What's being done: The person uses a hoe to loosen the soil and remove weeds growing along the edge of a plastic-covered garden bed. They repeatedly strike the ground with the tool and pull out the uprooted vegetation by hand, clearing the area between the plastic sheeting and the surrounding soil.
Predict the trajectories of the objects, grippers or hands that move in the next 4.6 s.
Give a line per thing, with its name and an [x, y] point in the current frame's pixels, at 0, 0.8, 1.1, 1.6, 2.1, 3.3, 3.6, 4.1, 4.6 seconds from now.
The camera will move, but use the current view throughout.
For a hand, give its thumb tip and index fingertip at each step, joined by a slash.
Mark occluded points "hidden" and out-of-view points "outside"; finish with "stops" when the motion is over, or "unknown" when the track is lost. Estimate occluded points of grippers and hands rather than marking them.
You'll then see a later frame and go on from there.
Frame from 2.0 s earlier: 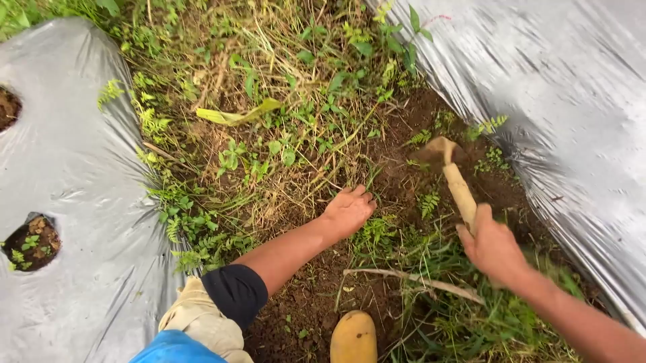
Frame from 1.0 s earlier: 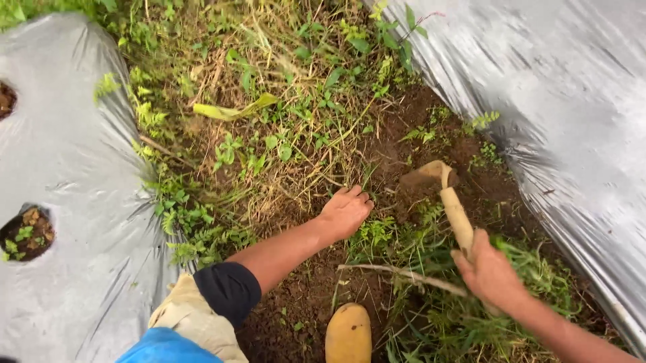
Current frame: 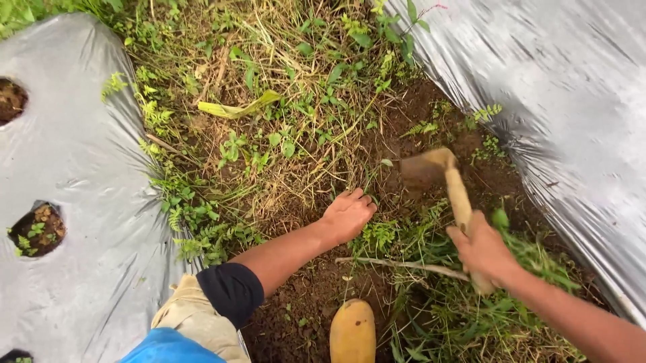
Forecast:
hand hoe with wooden handle: [456, 192] [470, 180] [455, 231] [441, 177] [422, 169] [491, 236] [528, 241] [509, 241] [508, 180]
clump of leafy green weeds: [459, 277] [459, 277] [461, 282] [461, 284] [456, 278] [479, 267] [498, 267] [487, 281] [472, 276]
thin pale dry stalk: [406, 264] [406, 264] [406, 264] [406, 264] [406, 264] [433, 273] [421, 233] [392, 226] [392, 226]
left hand: [359, 221]/[366, 213] [347, 218]/[368, 211] [353, 238]/[377, 225] [372, 246]/[377, 229] [377, 253]/[377, 231] [432, 252]/[442, 238] [470, 226]/[462, 203] [468, 256]/[485, 212] [453, 258]/[470, 214]
right hand: [452, 234]/[466, 232] [462, 224]/[474, 227] [449, 279]/[458, 278] [428, 210]/[432, 214] [421, 213]/[428, 215] [527, 291]/[532, 287] [542, 297]/[557, 300] [503, 292]/[511, 294] [482, 229]/[500, 225]

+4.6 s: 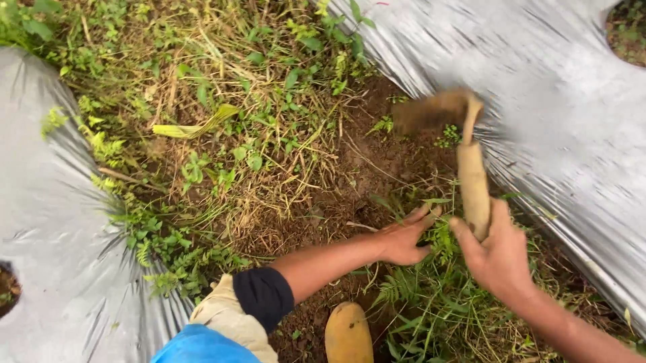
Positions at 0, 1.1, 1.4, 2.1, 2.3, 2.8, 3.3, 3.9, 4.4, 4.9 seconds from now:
hand hoe with wooden handle: [471, 171] [335, 117] [317, 120] [333, 151] [333, 147] [292, 123] [320, 181] [284, 60] [345, 170] [315, 91]
clump of leafy green weeds: [449, 277] [397, 242] stops
tangle of dry grass and weeds: [275, 173] [275, 173] [275, 173] [288, 154] [297, 162] [277, 145] [299, 160] [292, 170] [294, 192] [290, 189]
left hand: [432, 255]/[441, 208] [289, 255]/[291, 256] [271, 251]/[268, 231] [259, 195]/[260, 175] [282, 217]/[283, 187] [272, 212]/[268, 185] [288, 202]/[287, 169] [287, 198]/[276, 186] [288, 233]/[275, 224] [284, 228]/[274, 208]
right hand: [454, 223]/[470, 216] [367, 171]/[384, 144] [336, 161]/[358, 157] [349, 201]/[354, 202] [350, 193]/[356, 187] [310, 170]/[314, 165] [341, 230]/[347, 221] [295, 128]/[302, 117] [361, 224]/[368, 218] [327, 150]/[331, 141]

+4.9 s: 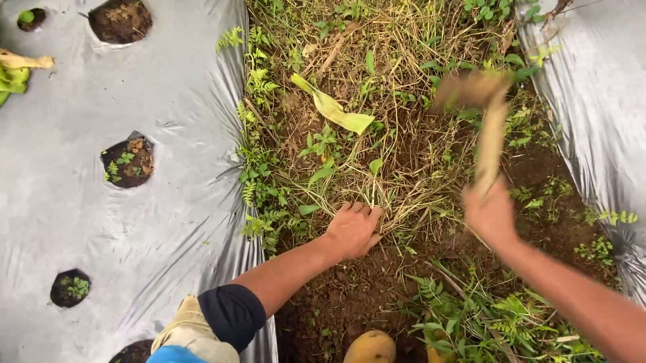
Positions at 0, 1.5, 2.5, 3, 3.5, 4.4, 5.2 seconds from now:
hand hoe with wooden handle: [492, 133] [474, 144] [415, 157] [419, 201] [405, 137] [383, 185] [388, 242]
long yellow-green leaf: [330, 108] [330, 108] [330, 108] [330, 108] [330, 108] [335, 149] [333, 208]
tangle of dry grass and weeds: [389, 200] [391, 211] [383, 225] [378, 227] [375, 224] [361, 219] [378, 241]
left hand: [380, 238]/[377, 214] [362, 224]/[366, 221] [360, 259]/[348, 262] [360, 258]/[347, 267] [354, 262]/[344, 264] [353, 264]/[352, 259] [371, 265]/[367, 213]
right hand: [466, 193]/[474, 186] [443, 201]/[444, 190] [422, 211]/[427, 208] [427, 258]/[432, 238] [401, 192]/[395, 187] [410, 234]/[409, 228] [427, 297]/[421, 258]

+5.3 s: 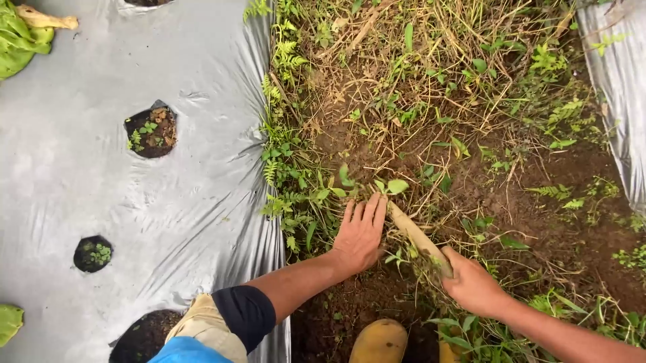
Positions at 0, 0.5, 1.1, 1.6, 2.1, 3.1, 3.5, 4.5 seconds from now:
hand hoe with wooden handle: [409, 228] [434, 166] [434, 232] [432, 275] [526, 184] [463, 246] [418, 292] [485, 267]
long yellow-green leaf: [353, 202] [349, 239] [349, 239] [349, 239] [349, 239] [349, 239] [330, 278] [341, 260]
tangle of dry grass and weeds: [399, 232] [405, 234] [415, 248] [412, 294] [414, 284] [410, 277] [411, 304] [405, 288]
left hand: [388, 250]/[384, 197] [388, 247]/[380, 213] [390, 259]/[392, 206] [382, 304]/[380, 274] [379, 286]/[382, 269] [376, 288]/[384, 268] [375, 323]/[372, 305] [374, 302]/[375, 299]
right hand: [446, 282]/[436, 255] [443, 209]/[439, 229] [456, 298]/[456, 271] [463, 343]/[463, 325] [489, 247]/[497, 247] [463, 315]/[466, 299] [466, 319]/[457, 345] [490, 336]/[488, 318]

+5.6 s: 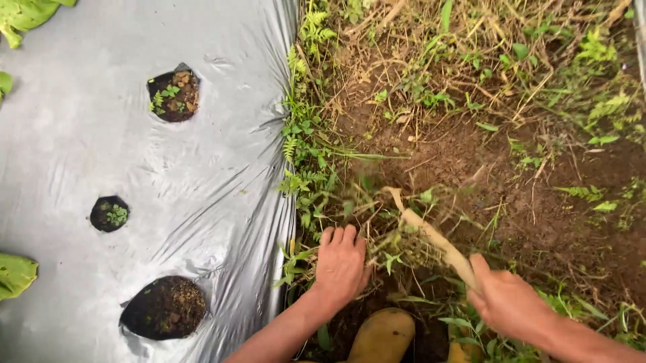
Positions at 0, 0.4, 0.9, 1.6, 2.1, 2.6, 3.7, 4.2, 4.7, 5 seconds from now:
hand hoe with wooden handle: [428, 232] [430, 250] [547, 179] [497, 203] [491, 175] [424, 243] [629, 338] [634, 326] outside [569, 200]
tangle of dry grass and weeds: [389, 242] [408, 253] [413, 257] [416, 259] [415, 263] [406, 276] [580, 299] [575, 294] [566, 287] [556, 222]
left hand: [369, 267]/[357, 249] [375, 255]/[390, 208] [377, 267]/[385, 247] [378, 270]/[388, 246] [376, 274]/[391, 246] [367, 272]/[385, 236] [566, 271]/outside [574, 253]/[632, 281] [538, 258]/[623, 276] [476, 246]/[502, 219]
right hand: [470, 298]/[469, 282] [448, 316]/[459, 306] [507, 246]/[519, 246] [475, 265]/[477, 264] [467, 235]/[471, 225] [452, 307]/[457, 277] outside outside outside [548, 272]/[562, 270]

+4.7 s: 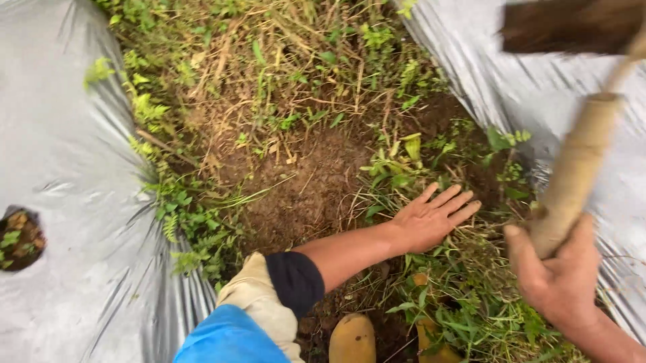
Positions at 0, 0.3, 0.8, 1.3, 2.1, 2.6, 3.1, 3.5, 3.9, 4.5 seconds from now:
hand hoe with wooden handle: [583, 141] [401, 171] [271, 186] [286, 180] [299, 181] [304, 181] [302, 180] [300, 183] [308, 184] [311, 188]
tangle of dry grass and weeds: [449, 232] [416, 185] stops
tuft of small ferns and weeds: [187, 220] [187, 220] [187, 220] [183, 212] [184, 209] [200, 237] [165, 206] [169, 202] [200, 233] [199, 262]
left hand: [420, 219]/[477, 204] [370, 236]/[376, 204] [263, 253]/[256, 232] [226, 214]/[220, 189] [213, 213]/[212, 204] [264, 263]/[266, 233] [184, 201]/[176, 175] [198, 190]/[192, 196] [257, 250]/[247, 253] [239, 272]/[227, 275]
right hand: [507, 235]/[538, 228] [412, 237]/[426, 227] [294, 219]/[305, 218] [306, 211]/[316, 213] [319, 214]/[329, 223] [323, 221]/[324, 221] [319, 221]/[323, 217] [321, 222]/[328, 224] [328, 226]/[330, 216] [332, 232]/[336, 224]

